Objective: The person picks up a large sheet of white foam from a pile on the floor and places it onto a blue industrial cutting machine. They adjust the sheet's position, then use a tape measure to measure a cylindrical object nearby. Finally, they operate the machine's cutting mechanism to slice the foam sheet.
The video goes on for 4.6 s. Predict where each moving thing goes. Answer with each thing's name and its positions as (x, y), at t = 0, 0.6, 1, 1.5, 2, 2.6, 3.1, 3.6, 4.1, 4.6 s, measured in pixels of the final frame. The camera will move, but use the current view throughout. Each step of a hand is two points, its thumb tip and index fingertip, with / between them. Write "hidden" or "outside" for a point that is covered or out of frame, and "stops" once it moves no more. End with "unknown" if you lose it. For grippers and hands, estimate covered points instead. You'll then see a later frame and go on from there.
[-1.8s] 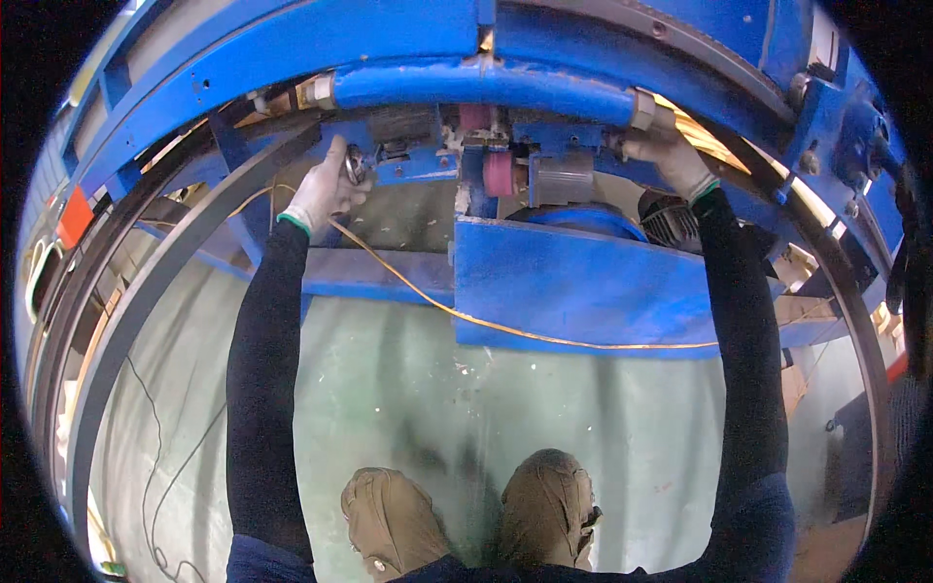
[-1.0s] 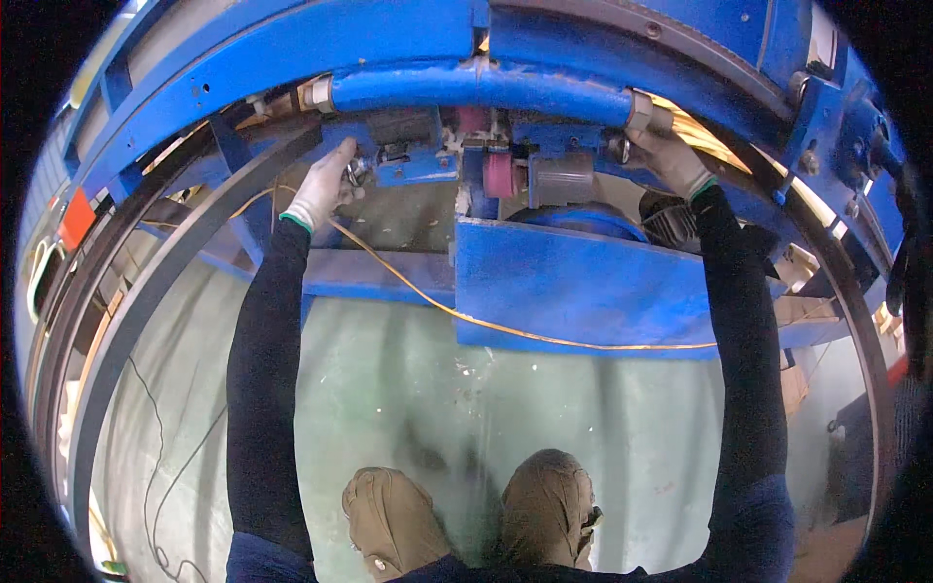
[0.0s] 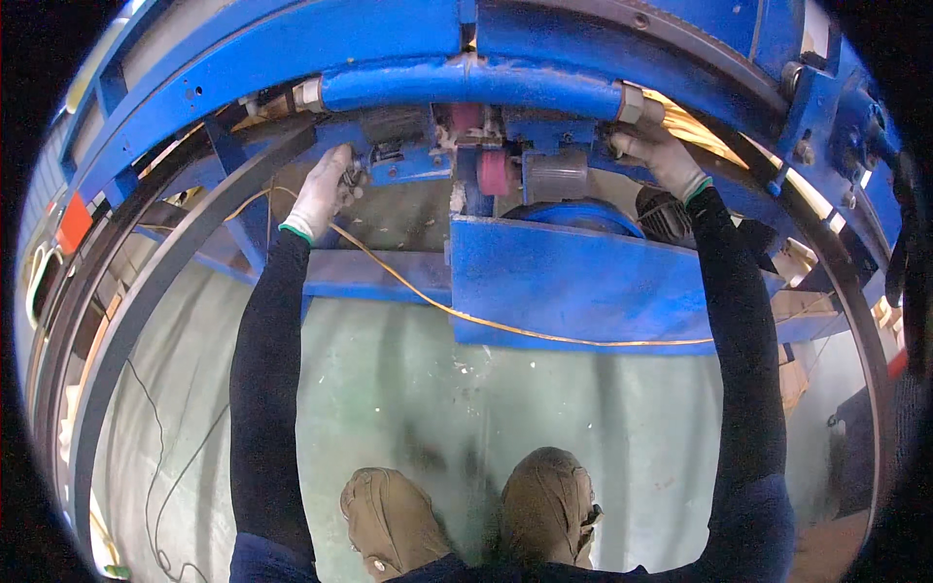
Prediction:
right hand: (614, 138)/(609, 116) (615, 146)/(611, 115) (609, 158)/(602, 117) (608, 143)/(602, 116) (629, 182)/(652, 150) (429, 409)/(433, 370) (415, 429)/(414, 401) (414, 430)/(415, 405) (540, 280)/(556, 250) (620, 128)/(608, 122)

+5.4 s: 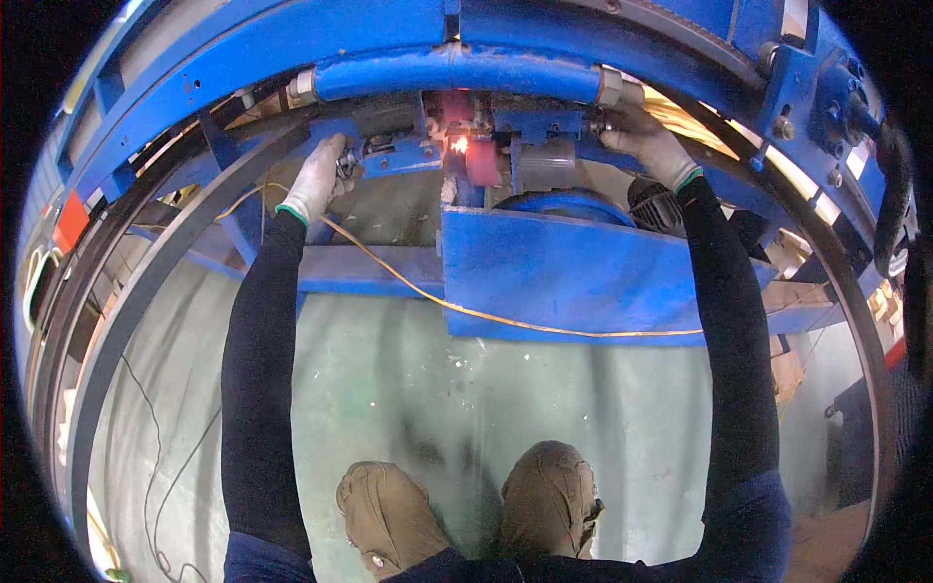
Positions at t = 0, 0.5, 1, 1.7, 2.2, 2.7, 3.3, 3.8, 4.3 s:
right hand: (604, 140)/(597, 106) (609, 112)/(601, 101) (603, 121)/(594, 101) (601, 136)/(618, 109) (425, 216)/(411, 164) (424, 211)/(410, 161) (426, 212)/(417, 163) (429, 212)/(419, 164) (424, 221)/(415, 173)

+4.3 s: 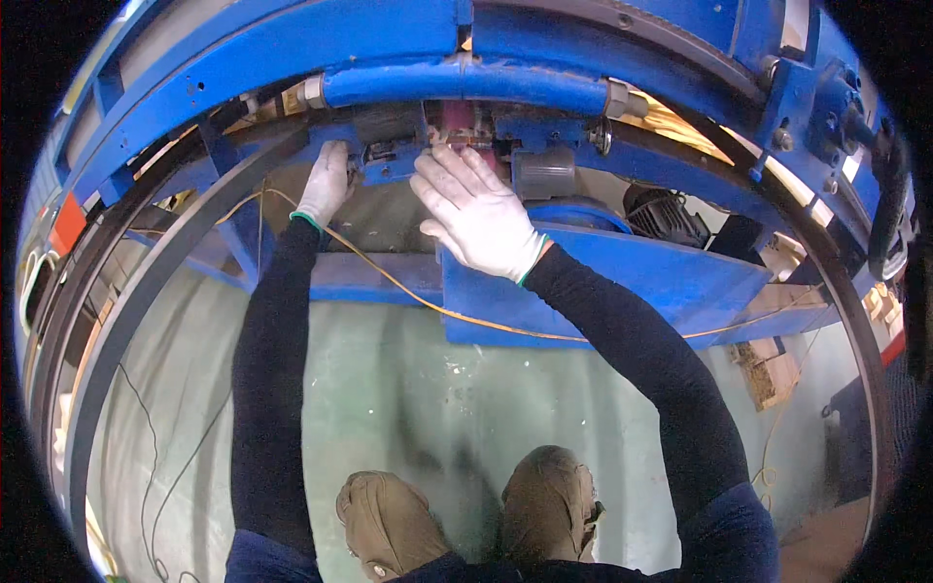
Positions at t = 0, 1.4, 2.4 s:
right hand: (423, 232)/(414, 184) (409, 258)/(401, 203) (428, 252)/(422, 194)

